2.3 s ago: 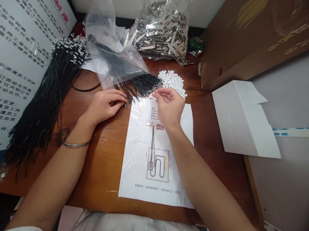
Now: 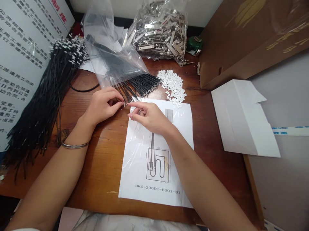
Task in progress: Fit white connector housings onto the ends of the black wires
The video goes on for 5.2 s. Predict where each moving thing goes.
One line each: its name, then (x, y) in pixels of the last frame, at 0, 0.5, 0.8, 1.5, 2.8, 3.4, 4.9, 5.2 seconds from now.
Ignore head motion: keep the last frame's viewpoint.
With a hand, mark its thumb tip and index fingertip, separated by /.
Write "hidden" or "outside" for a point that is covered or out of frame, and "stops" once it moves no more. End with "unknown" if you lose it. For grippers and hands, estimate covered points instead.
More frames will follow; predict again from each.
left hand: (122, 102)/(123, 103) (123, 104)/(124, 104) (122, 101)/(124, 99) (122, 99)/(123, 99) (129, 106)/(132, 107) (126, 103)/(132, 105) (125, 101)/(123, 93) (126, 101)/(121, 89)
right hand: (128, 114)/(124, 106) (128, 114)/(124, 104) (128, 114)/(124, 104) (129, 113)/(125, 103) (128, 117)/(130, 113) (128, 117)/(127, 108) (128, 113)/(131, 109) (128, 114)/(131, 111)

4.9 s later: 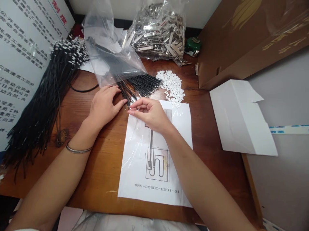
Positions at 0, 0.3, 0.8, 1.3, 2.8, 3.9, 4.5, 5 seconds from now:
thin black wire: hidden hidden (121, 93) (125, 93) (156, 91) (119, 139) (115, 150) (114, 146)
left hand: (125, 101)/(123, 93) (125, 101)/(120, 89) (125, 101)/(120, 82) (123, 98)/(126, 94) (132, 109)/(132, 102) (135, 118)/(128, 122) (139, 121)/(135, 124) (139, 127)/(137, 129)
right hand: (127, 113)/(130, 109) (127, 114)/(130, 111) (127, 124)/(131, 119) (133, 108)/(137, 104) (171, 80)/(167, 77) (146, 109)/(141, 99) (143, 105)/(139, 97) (145, 99)/(141, 92)

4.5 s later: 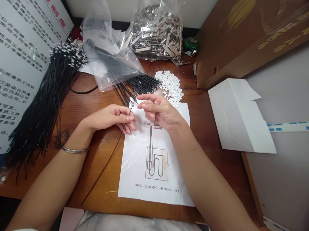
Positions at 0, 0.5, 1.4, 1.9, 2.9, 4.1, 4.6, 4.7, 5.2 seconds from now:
thin black wire: (114, 150) (114, 146) (107, 151) (109, 160) (104, 162) (106, 165) (105, 163) stops
left hand: (137, 121)/(134, 124) (137, 127)/(136, 129) (142, 107)/(138, 111) (142, 102)/(139, 107) (143, 106)/(140, 113) (141, 106)/(138, 109) (140, 106)/(137, 110) (142, 106)/(137, 110) (145, 108)/(138, 111)
right hand: (141, 106)/(137, 97) (143, 99)/(139, 93) (140, 103)/(139, 99) (143, 92)/(144, 98) (140, 101)/(141, 104) stops

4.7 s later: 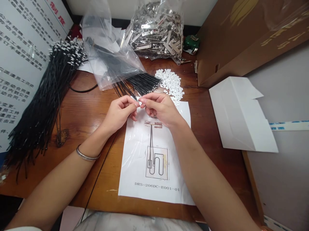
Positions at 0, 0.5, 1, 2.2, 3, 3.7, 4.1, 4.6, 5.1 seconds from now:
small white connector housing: (140, 103) (141, 104) (140, 105) (137, 117) (143, 104) (142, 106) (142, 105) (145, 121) (144, 120)
left hand: (142, 104)/(137, 109) (145, 106)/(138, 109) (145, 104)/(139, 109) (137, 98)/(134, 101) (138, 98)/(134, 101) (136, 99)/(135, 101) (138, 98)/(135, 101) (138, 99)/(135, 102) (140, 99)/(135, 103)
right hand: (140, 99)/(140, 101) (139, 101)/(140, 103) (137, 102)/(140, 103) (138, 118)/(138, 117) (145, 107)/(141, 103) (142, 106)/(142, 109) (143, 105)/(144, 107) (146, 119)/(147, 121) (145, 118)/(147, 121)

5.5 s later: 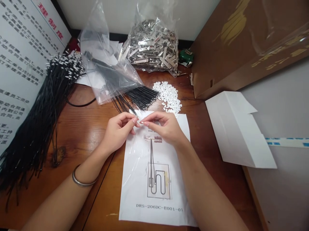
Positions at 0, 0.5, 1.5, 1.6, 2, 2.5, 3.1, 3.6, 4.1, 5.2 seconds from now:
thin black wire: (104, 178) (110, 166) (111, 166) (111, 162) (115, 155) (115, 153) (113, 156) (113, 156) (112, 158) (110, 161)
small white connector housing: (141, 123) (143, 120) (147, 112) (147, 106) (145, 107) (144, 107) (144, 107) (145, 107) (144, 109) (144, 114)
left hand: (140, 118)/(137, 122) (142, 122)/(142, 125) (150, 108)/(144, 111) (150, 108)/(145, 111) (145, 109)/(143, 112) (146, 108)/(144, 112) (145, 109)/(143, 112) (147, 109)/(143, 113) (146, 109)/(143, 112) (147, 112)/(142, 115)
right hand: (142, 123)/(143, 123) (143, 119)/(144, 120) (145, 107)/(144, 104) (147, 106)/(145, 102) (146, 107)/(146, 104) (146, 107)/(147, 104) (145, 108)/(146, 107) (144, 108)/(145, 108) (145, 108)/(145, 109) (144, 110)/(145, 111)

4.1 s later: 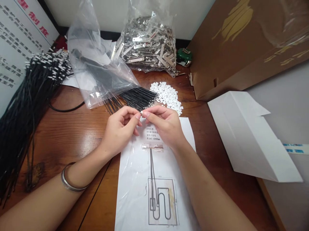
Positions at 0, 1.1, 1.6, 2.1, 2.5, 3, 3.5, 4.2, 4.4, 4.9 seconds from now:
thin black wire: (102, 180) (99, 183) (99, 183) (98, 186) (98, 184) (98, 184) (99, 185) (98, 185) (98, 186) (98, 188)
small white connector housing: (141, 114) (142, 119) (143, 119) (142, 120) (142, 119) (143, 119) (143, 120) (143, 118) stops

